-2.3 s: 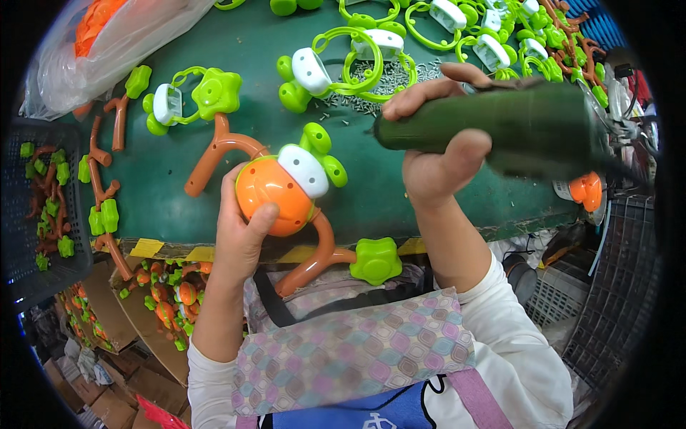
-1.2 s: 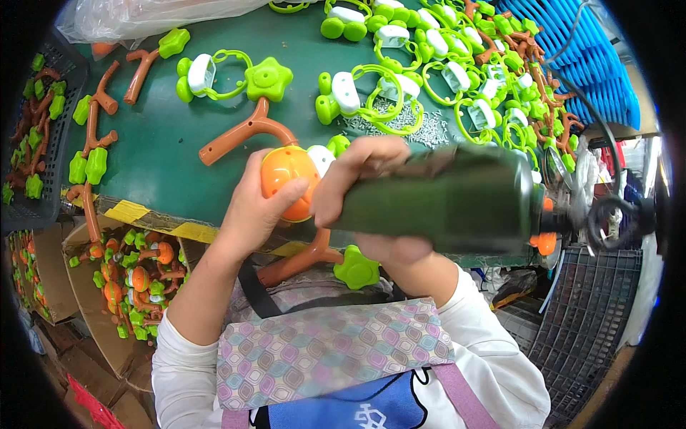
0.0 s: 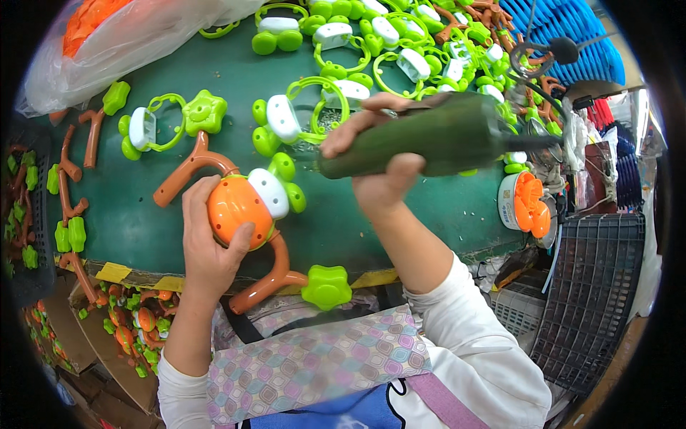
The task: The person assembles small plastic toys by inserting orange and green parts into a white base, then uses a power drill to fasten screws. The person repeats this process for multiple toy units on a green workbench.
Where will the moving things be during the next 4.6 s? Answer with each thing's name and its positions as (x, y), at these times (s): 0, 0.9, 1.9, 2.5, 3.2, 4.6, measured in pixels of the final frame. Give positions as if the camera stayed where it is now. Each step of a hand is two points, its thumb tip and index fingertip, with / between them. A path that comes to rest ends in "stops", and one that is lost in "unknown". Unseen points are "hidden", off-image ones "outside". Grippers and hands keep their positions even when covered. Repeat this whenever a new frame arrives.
dark green electric screwdriver: (423, 137) (439, 168) (287, 126) (389, 165) (148, 228) (420, 132)
assembled orange-faced toy with branches: (242, 209) (250, 209) (258, 214) (259, 216) (266, 233) (258, 211)
left hand: (249, 225)/(216, 177) (242, 215)/(235, 204) (253, 212)/(240, 205) (245, 216)/(234, 208) (283, 238)/(239, 172) (259, 185)/(259, 175)
right hand: (415, 165)/(363, 95) (494, 282)/(327, 98) (338, 205)/(253, 137) (497, 282)/(275, 69) (234, 267)/(185, 165) (512, 170)/(384, 57)

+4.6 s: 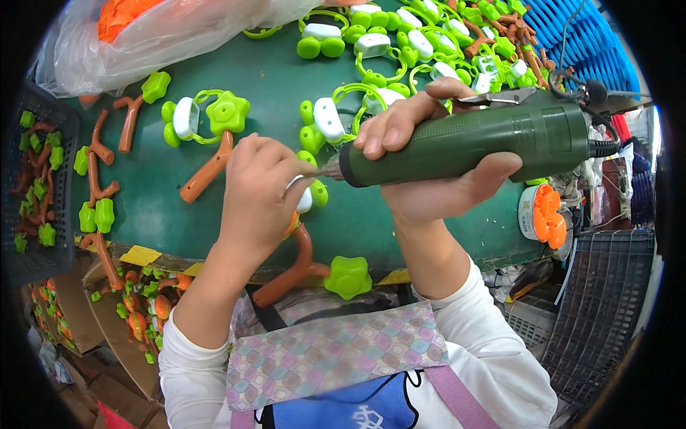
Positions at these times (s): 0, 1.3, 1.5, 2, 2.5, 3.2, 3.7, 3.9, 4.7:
dark green electric screwdriver: (472, 139) (284, 73) (350, 85) (514, 156) (511, 150) stops
assembled orange-faced toy with branches: (298, 206) (280, 205) (282, 204) (241, 219) (150, 344) hidden hidden hidden hidden
brown branch with green star: (99, 240) (99, 240) (99, 240) (99, 240) (99, 240) (181, 236) (171, 225) (192, 222) (194, 223)
green ring with white eye piece: (195, 118) (195, 118) (195, 118) (195, 118) (195, 118) (195, 118) (198, 171) (252, 168) (266, 177)
left hand: (305, 180)/(307, 170) (292, 216)/(254, 176) (296, 217)/(258, 177) (263, 247)/(203, 197) (113, 326)/(101, 323) (173, 255)/(175, 232) (192, 199)/(201, 178) (240, 199)/(242, 181) (256, 204)/(242, 186)
right hand: (535, 177)/(438, 75) (250, 131)/(237, 96) (433, 143)/(307, 58) (526, 137)/(520, 134) (347, 141)/(347, 114) (262, 141)/(239, 128) (233, 195)/(234, 192) (291, 188)/(281, 188) (262, 255)/(242, 203)

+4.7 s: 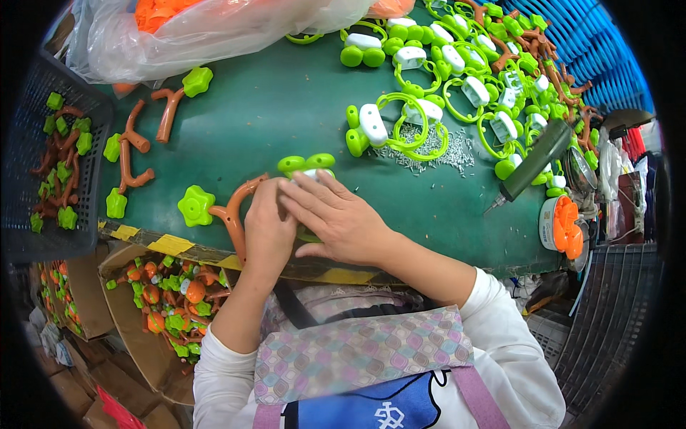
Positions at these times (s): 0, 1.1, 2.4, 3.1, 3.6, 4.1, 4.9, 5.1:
brown branch with green star: (232, 216) (250, 208) (255, 235) (263, 225) stops
green ring with white eye piece: (309, 176) (313, 190) (308, 214) (335, 197) (335, 197) (328, 198) (329, 208) (332, 207)
brown branch with green star: hidden hidden hidden (438, 195) (419, 270) (420, 239) (399, 223) (398, 215)
left hand: (295, 202)/(283, 184) (271, 224)/(277, 207) (321, 255)/(328, 242) (336, 243)/(325, 201) (349, 266)/(350, 252) (329, 248)/(329, 237) (326, 256)/(333, 248) (334, 261)/(339, 246)
right hand: (299, 251)/(285, 198) (328, 242)/(321, 230) (499, 50)/(503, 48) (396, 186)/(368, 156) (376, 263)/(379, 245) (380, 236)/(380, 219) (369, 205)/(367, 185) (392, 168)/(388, 141)

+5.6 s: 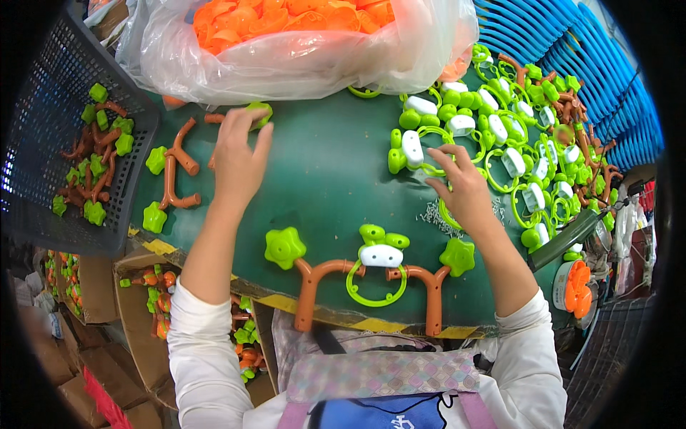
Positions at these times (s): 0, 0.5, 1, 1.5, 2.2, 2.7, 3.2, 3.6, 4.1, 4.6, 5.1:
brown branch with green star: (311, 276) (311, 276) (311, 276) (311, 276) (311, 276) (290, 266) (281, 245) (272, 235) (264, 238) (289, 243) (293, 252)
green ring with white eye piece: (379, 266) (379, 266) (379, 266) (378, 265) (382, 248) (358, 255) (353, 253) (338, 250) (333, 239) (355, 236) (364, 241)
brown branch with green star: (434, 282) (434, 282) (434, 282) (434, 282) (434, 282) (420, 288) (410, 288) (392, 279) (388, 265) (407, 284) (409, 314)
orange back shell: hidden hidden hidden (417, 238) (373, 280) (355, 278) (351, 276) (332, 269) (329, 261) (328, 258) hidden
orange smiling face shell: hidden hidden hidden hidden hidden hidden hidden hidden (275, 43) (367, 269) (359, 271)
clear plastic bag of orange shells: (295, 45) (302, 40) (311, 41) (290, 77) stops
left hand: (267, 129)/(262, 113) (321, 89)/(304, 87) (299, 60)/(300, 51) (370, 299)/(373, 282) (362, 311)/(353, 304) (342, 294)/(358, 261) (334, 275)/(334, 246) (319, 278)/(317, 245) (317, 272)/(313, 239) (335, 273)/(337, 239) (346, 280)/(348, 245)
right hand: (431, 180)/(433, 154) (379, 59)/(381, 27) (404, 94)/(405, 62) (438, 266)/(441, 256) (394, 308)/(392, 301) (400, 284)/(408, 269) (313, 250)/(320, 239) (279, 53)/(263, 49) (269, 69)/(266, 28) (371, 291)/(381, 244) (372, 298)/(367, 261)

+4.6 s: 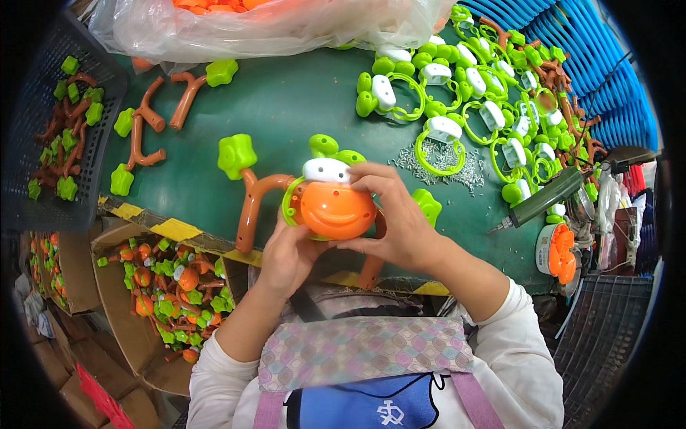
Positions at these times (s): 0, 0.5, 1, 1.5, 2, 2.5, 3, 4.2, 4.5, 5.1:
dark green electric screwdriver: (547, 197) (547, 197) (547, 197) (547, 197) (547, 197) (547, 197) (547, 197) (547, 197) (543, 194) (518, 251)
brown branch with green star: (255, 189) (258, 197) (305, 162) (338, 156) (338, 155) (341, 153) hidden (339, 154) stops
green ring with white eye piece: (325, 180) (334, 182) (373, 197) (363, 201) (373, 203) (375, 202) hidden (379, 203) (379, 203) (384, 201)
brown branch with green star: (382, 231) (385, 262) (390, 267) (385, 274) (386, 274) (389, 273) hidden (389, 273) stops
orange smiling face shell: (337, 210) (329, 214) (352, 213) (357, 218) (355, 213) (357, 212) hidden (359, 214) stops
left hand: (304, 219)/(306, 185) (314, 223)/(317, 189) (352, 207)/(343, 182) (363, 203)/(355, 185) (357, 199)/(351, 185) (359, 199)/(350, 185) unknown
right hand: (343, 238)/(351, 180) (344, 246)/(337, 200) (318, 175)/(310, 163) (377, 239)/(350, 187) (444, 213)/(446, 206) (436, 209)/(439, 195) (417, 204)/(417, 194) (439, 222)/(457, 210) (554, 197)/(552, 192) (515, 294)/(457, 191)

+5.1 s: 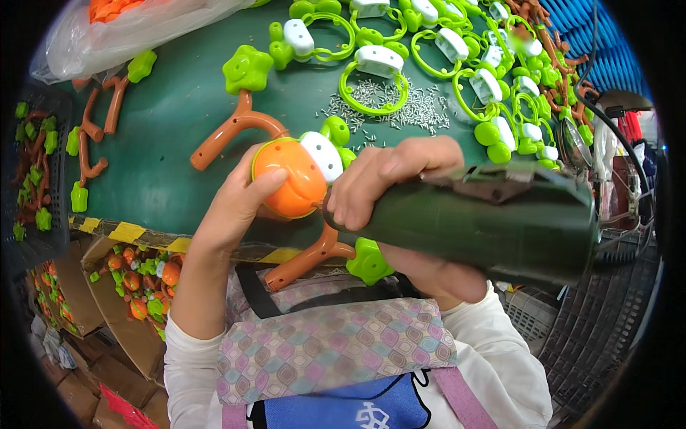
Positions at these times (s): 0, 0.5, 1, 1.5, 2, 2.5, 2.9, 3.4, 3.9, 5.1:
dark green electric screwdriver: (477, 220) (467, 199) (470, 131) (506, 135) (482, 135) (376, 53) (454, 126) (490, 134) (442, 140) (421, 156)
brown branch with green star: (243, 118) (241, 119) (226, 118) (221, 119) (221, 120) (228, 116) (227, 113) (225, 113) (223, 114) (214, 120)
green ring with white eye piece: (315, 161) (314, 158) (292, 155) (292, 149) (293, 153) (309, 164) (300, 151) (296, 149) (285, 136) (281, 156)
brown branch with green star: (328, 246) (326, 246) (310, 241) (309, 241) (311, 241) (313, 242) (311, 238) (309, 239) (307, 240) (297, 243)
orange smiling face shell: (289, 178) (288, 176) (268, 172) (270, 183) (272, 173) (279, 171) (278, 169) (277, 174) (264, 166) (256, 172)
left hand: (282, 163)/(288, 149) (281, 161)/(288, 148) (257, 166)/(243, 139) (303, 182)/(297, 162) (301, 190)/(265, 135) (299, 188)/(269, 136) (299, 187)/(270, 134) (303, 195)/(301, 172) (266, 191)/(247, 163) (278, 198)/(228, 141)
right hand: (468, 299)/(369, 133) (494, 308)/(369, 88) (471, 172)/(405, 88) (584, 224)/(483, 29) (537, 242)/(365, 37) (391, 107)/(274, 73) (477, 176)/(375, 91) (566, 218)/(441, 40) (517, 307)/(261, 47) (444, 216)/(347, 125)

